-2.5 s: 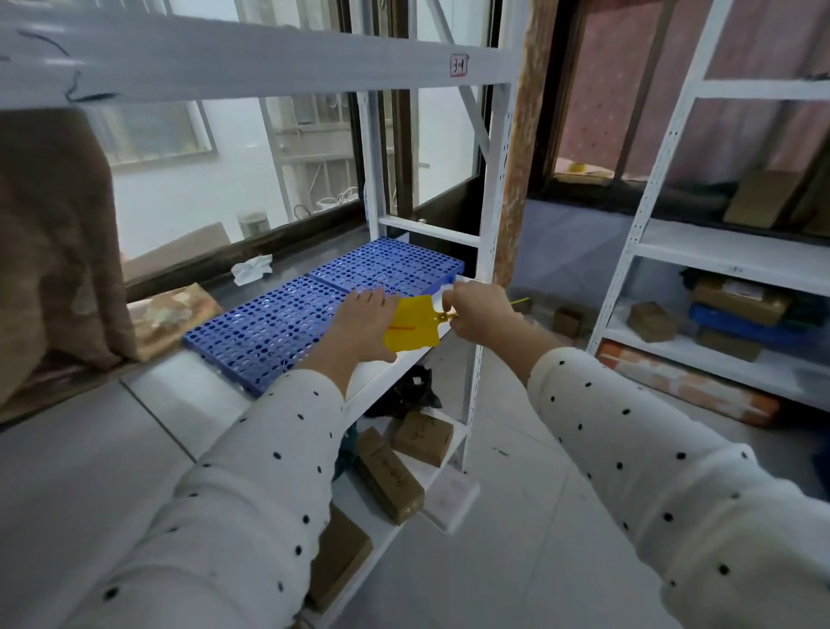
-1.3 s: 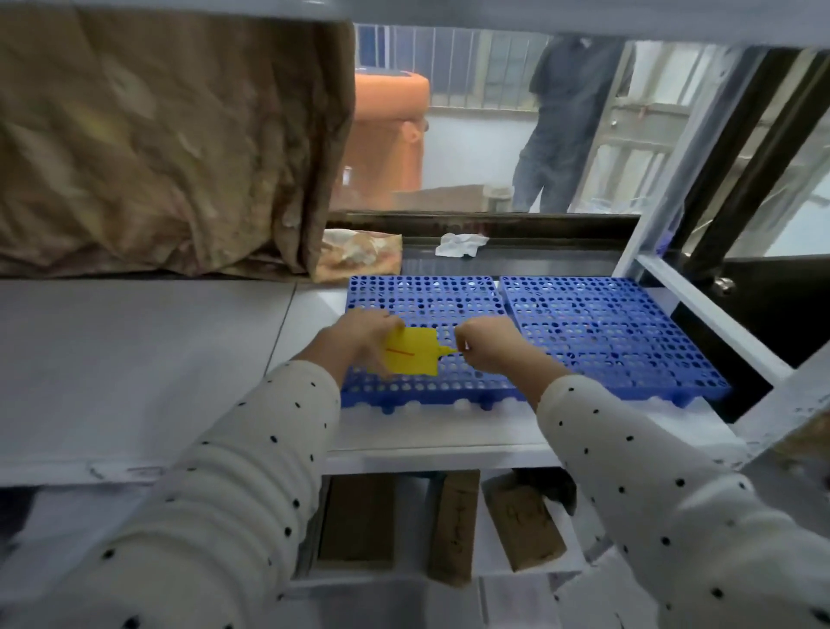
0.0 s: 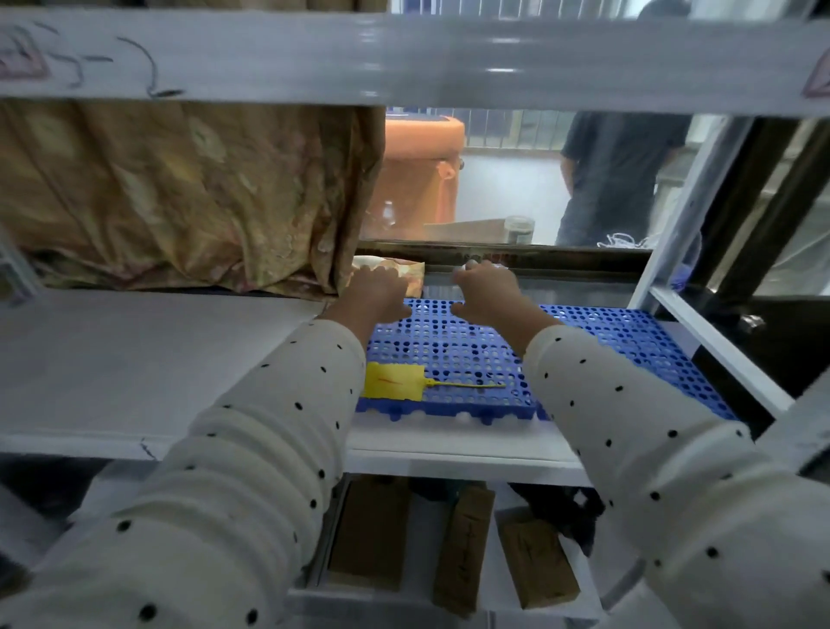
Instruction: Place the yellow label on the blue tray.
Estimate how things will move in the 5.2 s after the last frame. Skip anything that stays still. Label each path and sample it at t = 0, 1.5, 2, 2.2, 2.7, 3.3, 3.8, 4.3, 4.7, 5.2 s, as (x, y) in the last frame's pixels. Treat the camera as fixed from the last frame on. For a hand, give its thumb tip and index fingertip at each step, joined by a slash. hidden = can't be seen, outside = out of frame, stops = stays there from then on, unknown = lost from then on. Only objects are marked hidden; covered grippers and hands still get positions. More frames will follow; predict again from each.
yellow tag marked 2: outside outside outside outside outside outside outside outside outside (78, 226)
left hand: (409, 302)/(399, 279) outside outside outside outside outside outside outside outside (5, 291)/(26, 89)
right hand: (450, 301)/(456, 275) outside outside outside outside outside outside outside outside (14, 285)/(59, 245)

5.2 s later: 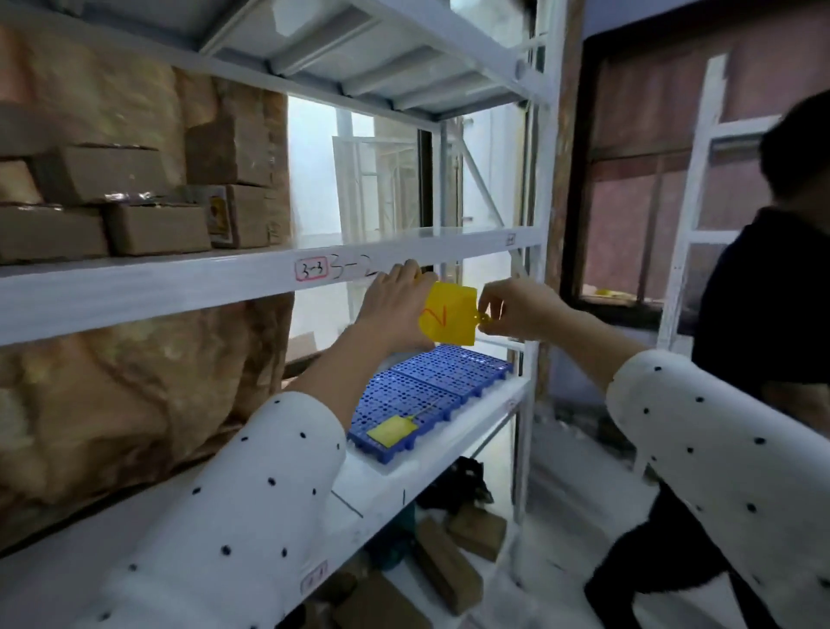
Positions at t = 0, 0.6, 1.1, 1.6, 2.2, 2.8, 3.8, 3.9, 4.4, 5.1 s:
yellow tag marked 2: (449, 314) (567, 378) (575, 386) (557, 364) (516, 356) (474, 364) (462, 385) stops
left hand: (441, 344)/(434, 274) (553, 406)/(550, 343) (568, 405)/(563, 359) (553, 381)/(547, 348) (519, 371)/(503, 340) (485, 376)/(461, 349) (476, 391)/(448, 376) (476, 393)/(449, 377) (467, 373)/(441, 368) (494, 336)/(477, 325)
right hand: (477, 324)/(479, 310) (596, 377)/(594, 368) (613, 384)/(610, 384) (589, 361)/(586, 360) (537, 349)/(533, 348) (492, 353)/(488, 355) (478, 370)/(475, 373) (479, 371)/(475, 373) (476, 359)/(474, 354) (515, 330)/(506, 315)

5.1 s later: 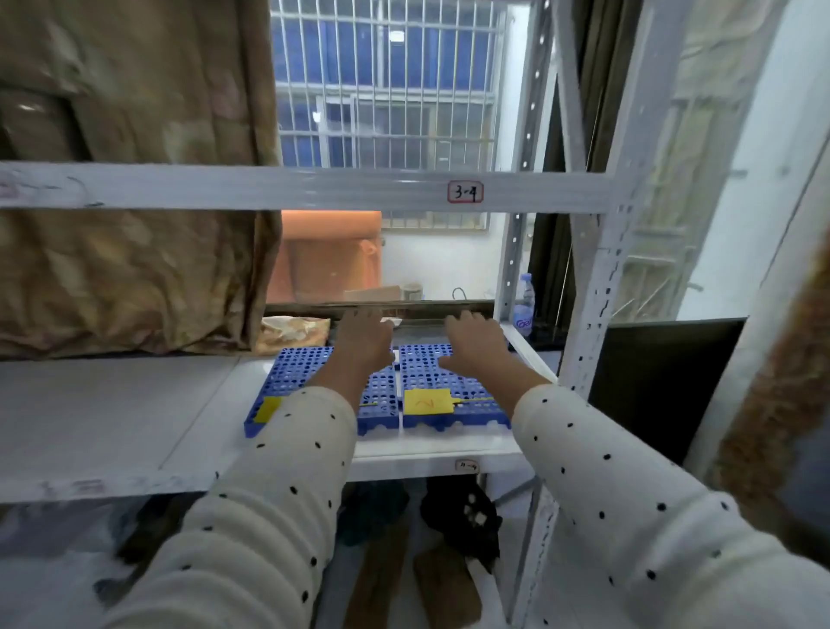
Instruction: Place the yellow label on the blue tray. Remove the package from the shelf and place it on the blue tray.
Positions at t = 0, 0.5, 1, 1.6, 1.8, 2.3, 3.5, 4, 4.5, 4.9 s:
left hand: (391, 349)/(384, 324) (403, 263)/(395, 226) (283, 315)/(264, 277) outside outside outside outside outside outside outside
right hand: (439, 355)/(452, 326) (450, 269)/(466, 223) (368, 311)/(382, 248) outside outside outside outside outside outside outside

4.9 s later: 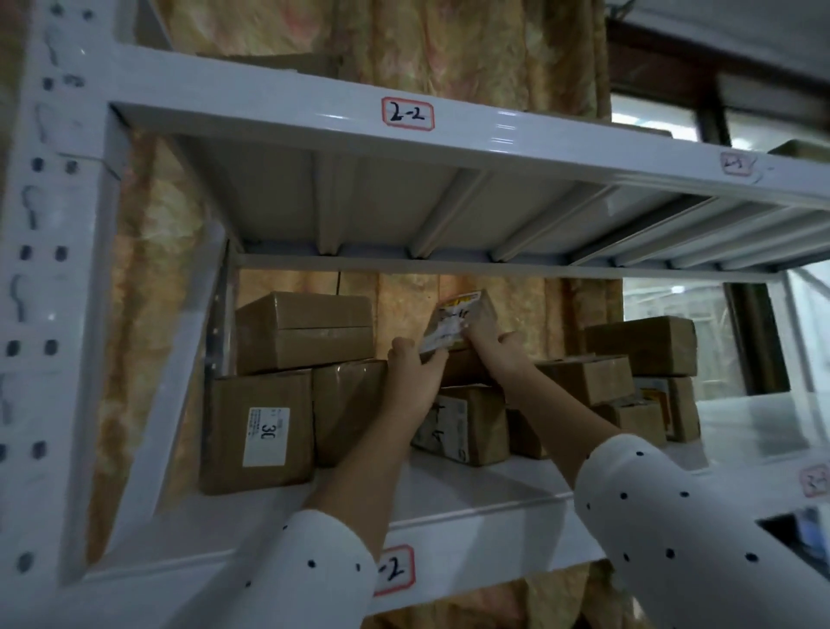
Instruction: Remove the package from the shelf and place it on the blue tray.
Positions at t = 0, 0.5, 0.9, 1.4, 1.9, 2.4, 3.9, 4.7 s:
small cardboard box marked 4-3: (458, 327) (512, 310) (606, 325) outside outside outside outside (734, 622)
left hand: (442, 342)/(416, 340) (546, 359)/(473, 315) (664, 380)/(557, 331) outside unknown
right hand: (457, 321)/(493, 334) (521, 348)/(551, 331) (673, 346)/(637, 364) outside unknown

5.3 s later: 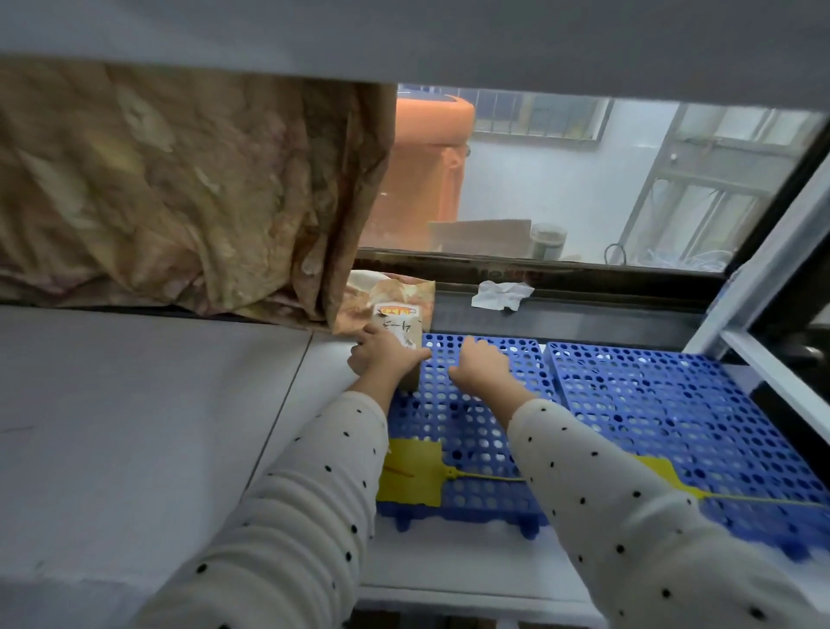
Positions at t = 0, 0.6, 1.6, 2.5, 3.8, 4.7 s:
small cardboard box marked 4-3: (398, 335) (405, 356) (405, 356) (405, 356) hidden hidden
left hand: (429, 351)/(363, 325) (440, 296)/(414, 260) (412, 488)/(390, 364) unknown
right hand: (452, 364)/(468, 347) (466, 326)/(473, 293) (486, 518)/(537, 404) unknown

